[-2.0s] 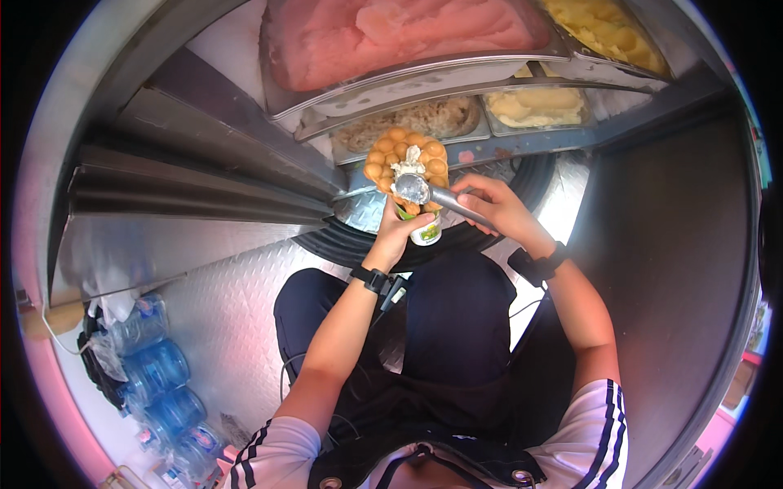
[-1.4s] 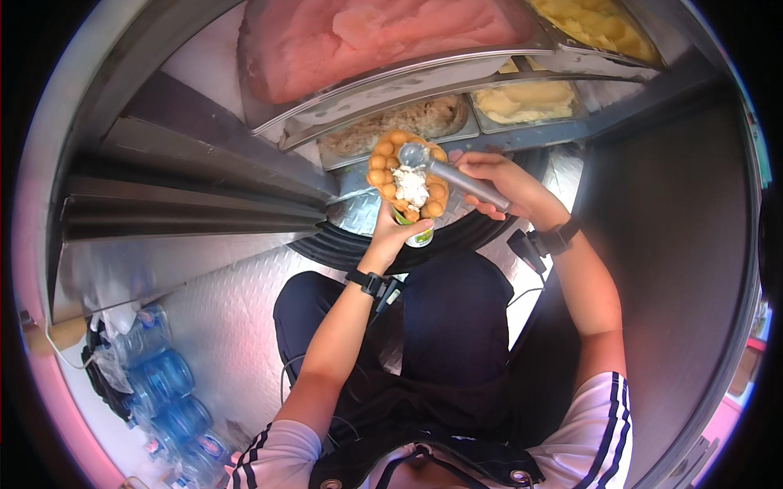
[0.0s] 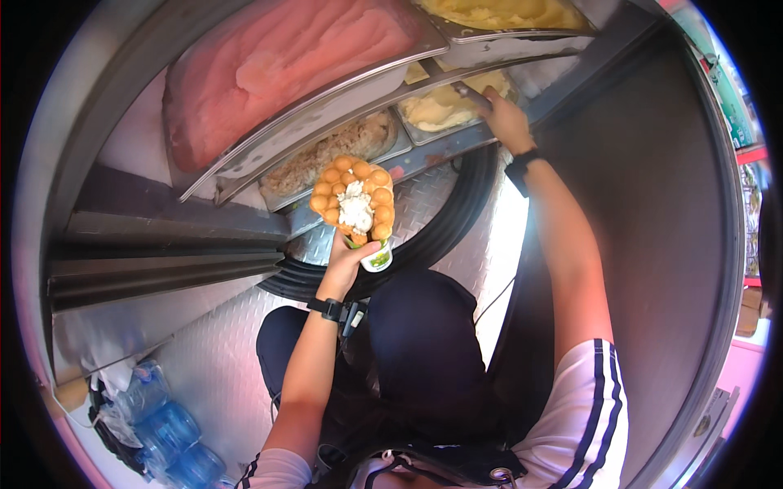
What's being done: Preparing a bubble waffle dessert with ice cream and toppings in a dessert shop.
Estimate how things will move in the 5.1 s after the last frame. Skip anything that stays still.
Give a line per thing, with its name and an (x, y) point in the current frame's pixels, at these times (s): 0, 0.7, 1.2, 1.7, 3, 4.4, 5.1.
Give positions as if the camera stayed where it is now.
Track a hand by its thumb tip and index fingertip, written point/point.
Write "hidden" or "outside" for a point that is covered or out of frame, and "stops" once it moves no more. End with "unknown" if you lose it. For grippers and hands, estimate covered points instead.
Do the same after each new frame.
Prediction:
bubble waffle in paper cup: (354, 205) (353, 203) (371, 177) (377, 165) (365, 195) (355, 196) (355, 193)
metal ice cream scoop: (472, 98) (441, 95) (440, 114) (435, 114) (390, 188) (410, 193) (407, 209)
left hand: (377, 242)/(359, 209) (377, 241)/(358, 207) (392, 213)/(373, 182) (396, 196)/(379, 172) (387, 233)/(368, 195) stops
right hand: (479, 102)/(483, 93) (447, 102)/(449, 99) (441, 106)/(442, 106) (441, 104)/(437, 106) (409, 189)/(406, 187) (424, 196)/(418, 196) (424, 206)/(420, 213)

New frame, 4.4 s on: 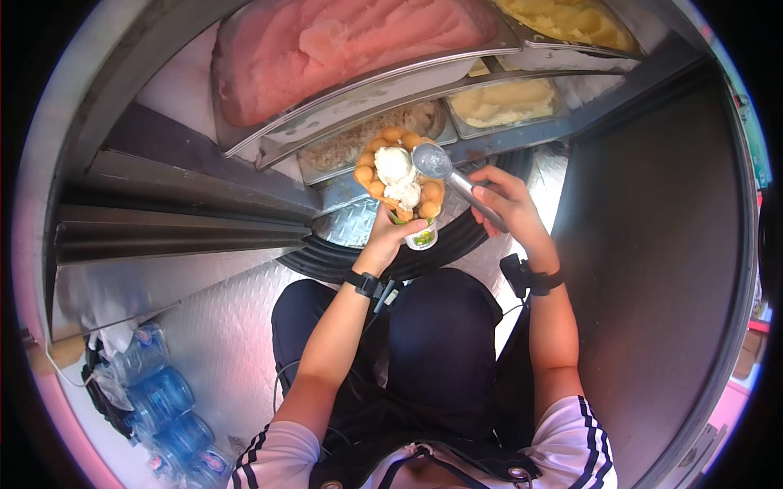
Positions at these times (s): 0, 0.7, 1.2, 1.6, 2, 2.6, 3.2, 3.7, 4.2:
bubble waffle in paper cup: (399, 178) (399, 176) (422, 176) (424, 174) (426, 170) (427, 161) (416, 159) (414, 157) (426, 165)
metal ice cream scoop: (459, 183) (454, 199) (516, 118) (494, 112) (505, 125) (468, 173) (468, 178) (458, 175) (455, 185)
left hand: (427, 221)/(408, 181) (425, 219)/(407, 181) (437, 220)/(421, 180) (442, 217)/(428, 179) (443, 210)/(429, 175) (447, 198)/(433, 166) (443, 194)/(426, 164) (442, 191)/(431, 166) (446, 205)/(441, 174)
right hand: (474, 188)/(466, 188) (472, 198)/(466, 205) (518, 129)/(522, 131) (497, 111)/(503, 113) (515, 124)/(507, 128) (493, 194)/(496, 181) (477, 201)/(483, 184) (466, 196)/(476, 180) (477, 198)/(476, 197)

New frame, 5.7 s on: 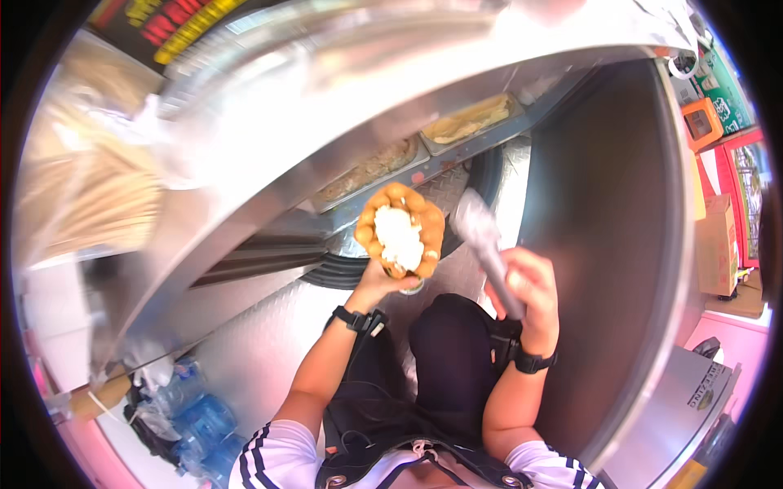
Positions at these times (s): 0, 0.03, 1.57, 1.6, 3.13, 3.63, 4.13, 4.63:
metal ice cream scoop: (487, 251) (486, 276) hidden hidden hidden hidden hidden hidden
left hand: (419, 277)/(408, 233) (414, 293)/(405, 246) unknown
right hand: (518, 261)/(491, 257) (520, 290)/(490, 279) unknown

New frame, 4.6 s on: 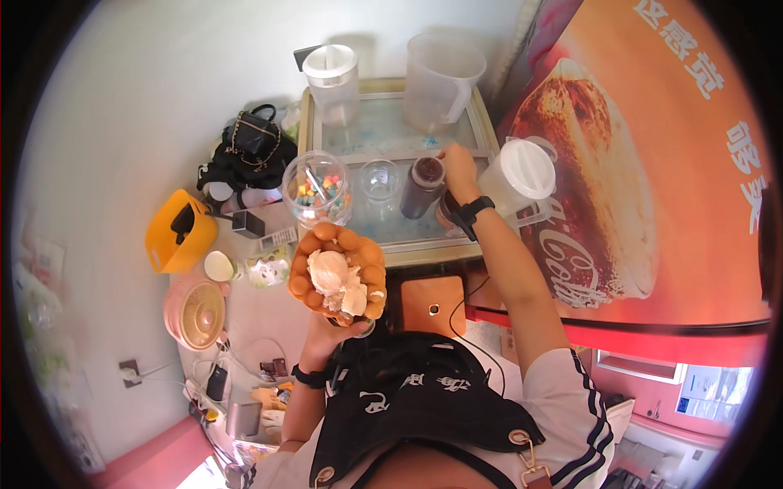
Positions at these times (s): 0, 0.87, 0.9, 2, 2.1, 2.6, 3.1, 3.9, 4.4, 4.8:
bubble waffle in paper cup: (338, 276) (389, 248) (389, 249) (377, 251) (376, 251) (371, 247) (383, 242) (333, 263) (269, 250) (260, 252)
chocolate biscuit stick: hidden (448, 215) (439, 218) (404, 245) (404, 244) (402, 238) (416, 227) (329, 223) (280, 221) (268, 225)
chocolate biscuit stick: hidden hidden hidden hidden hidden hidden (442, 178) (301, 248) (256, 274) (246, 274)
left hand: (367, 322)/(347, 278) (399, 301)/(389, 253) (401, 301)/(392, 253) (389, 305)/(384, 259) unknown
right hand: (434, 157)/(442, 156) (480, 203)/(482, 197) (472, 206)/(474, 199) (445, 171)/(447, 171) (446, 172)/(447, 171) (447, 171)/(447, 170) (475, 185)/(473, 169) (317, 251)/(304, 241) (318, 188)/(328, 192) (323, 193)/(324, 185)

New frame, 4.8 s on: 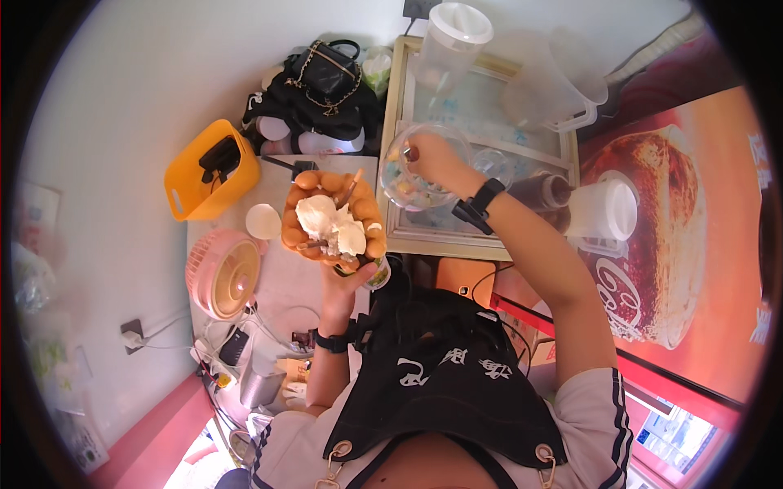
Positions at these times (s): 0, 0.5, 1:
metal topping spoon: (410, 154) (422, 155) (446, 155)
right hand: (411, 163)/(414, 154) (424, 162)/(425, 150) (443, 160)/(450, 150)

